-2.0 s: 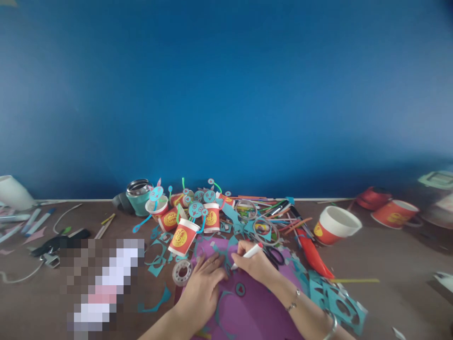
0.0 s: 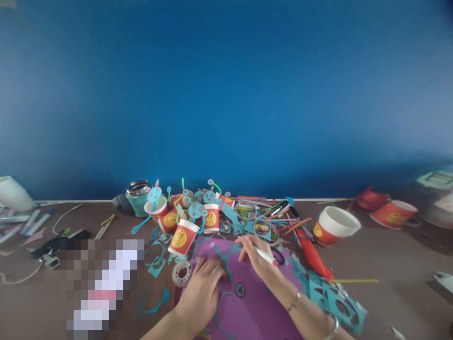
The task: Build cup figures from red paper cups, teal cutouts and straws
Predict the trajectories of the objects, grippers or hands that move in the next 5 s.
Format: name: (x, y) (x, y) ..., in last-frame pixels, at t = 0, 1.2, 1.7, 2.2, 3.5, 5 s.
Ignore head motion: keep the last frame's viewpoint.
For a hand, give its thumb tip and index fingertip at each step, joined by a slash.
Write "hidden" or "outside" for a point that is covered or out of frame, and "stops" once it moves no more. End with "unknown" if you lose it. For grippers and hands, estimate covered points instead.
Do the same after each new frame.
white marker with red end: (264, 256) (251, 254) (247, 256) stops
right hand: (242, 238)/(236, 244) (236, 248)/(237, 256) (233, 255)/(241, 261) (234, 257)/(242, 262) (230, 252)/(238, 259) (236, 258)/(242, 260)

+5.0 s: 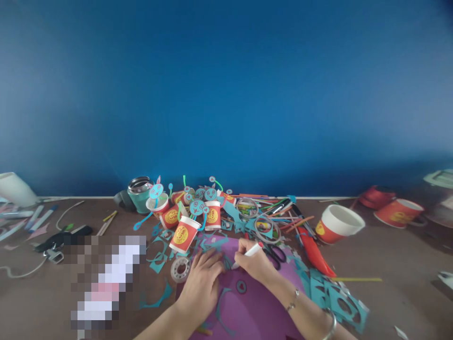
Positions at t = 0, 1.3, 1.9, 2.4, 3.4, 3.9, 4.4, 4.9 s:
white marker with red end: (248, 254) (247, 253) (248, 254) (247, 254) (247, 254) (262, 239) (247, 242) (254, 245)
left hand: (210, 280)/(228, 277) (211, 279)/(228, 277) (210, 279)/(228, 276) (210, 278)/(228, 276) (211, 279)/(228, 277) (218, 279)/(233, 280) (211, 268)/(223, 273) (225, 268)/(227, 251)
right hand: (238, 255)/(244, 257) (234, 251)/(241, 256) (237, 255)/(243, 258) (237, 255)/(243, 258) (236, 255)/(243, 258) (250, 231)/(246, 230) (249, 247)/(238, 233) (237, 244)/(234, 232)

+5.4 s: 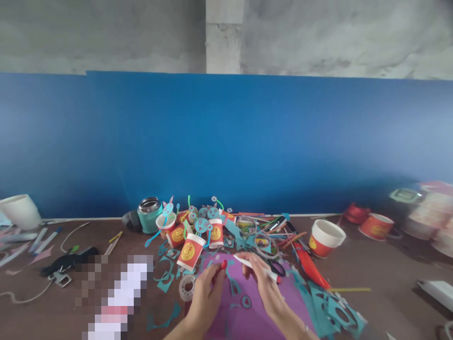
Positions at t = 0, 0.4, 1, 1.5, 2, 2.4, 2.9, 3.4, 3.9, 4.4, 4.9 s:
white marker with red end: (256, 267) (240, 294) (251, 303) (254, 305) (260, 315) (264, 311) (238, 254) stops
red marker cap: (224, 264) (224, 267) (223, 271) (219, 275) hidden hidden hidden hidden hidden hidden hidden
black-handled scissors: (272, 263) (272, 263) (272, 263) (272, 263) (272, 263) (272, 263) (268, 263) (264, 262) (266, 260) (267, 266) (260, 267)
left hand: (224, 272)/(229, 273) (229, 276)/(231, 284) (221, 267)/(223, 277) (226, 276)/(228, 294) (229, 280)/(232, 296) (234, 280)/(236, 308) (223, 293)/(235, 279) (220, 288)/(225, 269) (216, 289)/(222, 266) (211, 291)/(223, 272) (210, 293)/(220, 266)
right hand: (250, 256)/(239, 258) (233, 289)/(221, 277) (237, 291)/(234, 293) (240, 292)/(224, 275) (237, 288)/(223, 285) (239, 280)/(229, 285) (254, 259)/(251, 255) (274, 274)/(266, 266) (273, 270)/(265, 258) (262, 265)/(265, 273) (256, 272)/(252, 267)

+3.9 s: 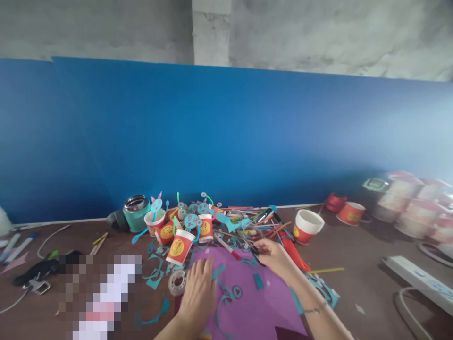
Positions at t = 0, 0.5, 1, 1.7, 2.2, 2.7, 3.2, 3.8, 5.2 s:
black-handled scissors: (254, 249) (255, 255) (248, 257) (231, 266) (236, 259) (236, 255) stops
teal paper piece: (219, 274) (221, 278) (220, 273) (219, 269) (221, 244) (215, 220) (218, 223) stops
left hand: (207, 280)/(212, 259) (202, 283)/(214, 264) (202, 285)/(211, 258) (208, 273)/(215, 268) (222, 274)/(226, 270) (222, 235)/(220, 244) (226, 240)/(224, 248) (227, 242)/(225, 251) (227, 237)/(225, 245)
right hand: (261, 258)/(253, 247) (250, 254)/(253, 261) (244, 261)/(241, 257) (234, 272)/(228, 261) (232, 266)/(233, 254) (231, 261)/(231, 259) (228, 261)/(222, 258) (228, 261)/(229, 268) (228, 260)/(228, 266)

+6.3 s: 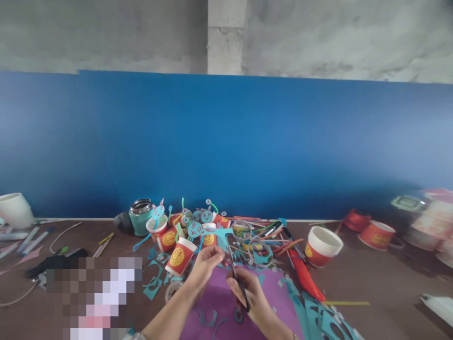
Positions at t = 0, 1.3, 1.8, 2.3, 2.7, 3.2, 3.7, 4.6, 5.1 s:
left hand: (225, 253)/(222, 258) (227, 254)/(224, 259) (225, 254)/(221, 258) (225, 251)/(220, 256) (222, 246)/(219, 257) (223, 247)/(219, 259) (228, 253)/(224, 264) (233, 255)/(228, 266) (227, 248)/(223, 261)

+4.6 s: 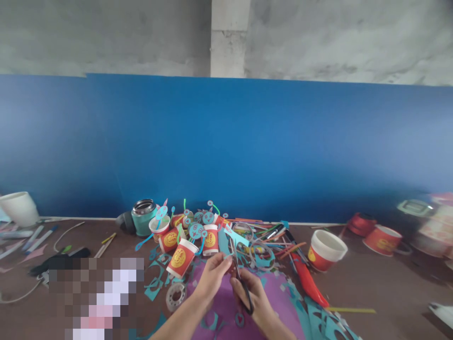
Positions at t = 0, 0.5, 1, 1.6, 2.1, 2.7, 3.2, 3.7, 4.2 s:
left hand: (234, 257)/(230, 269) (228, 251)/(225, 263) (226, 249)/(223, 261) (225, 249)/(223, 260) (225, 250)/(223, 261) (226, 250)/(222, 261) (227, 251)/(225, 261) (228, 253)/(224, 262) (229, 255)/(225, 264)

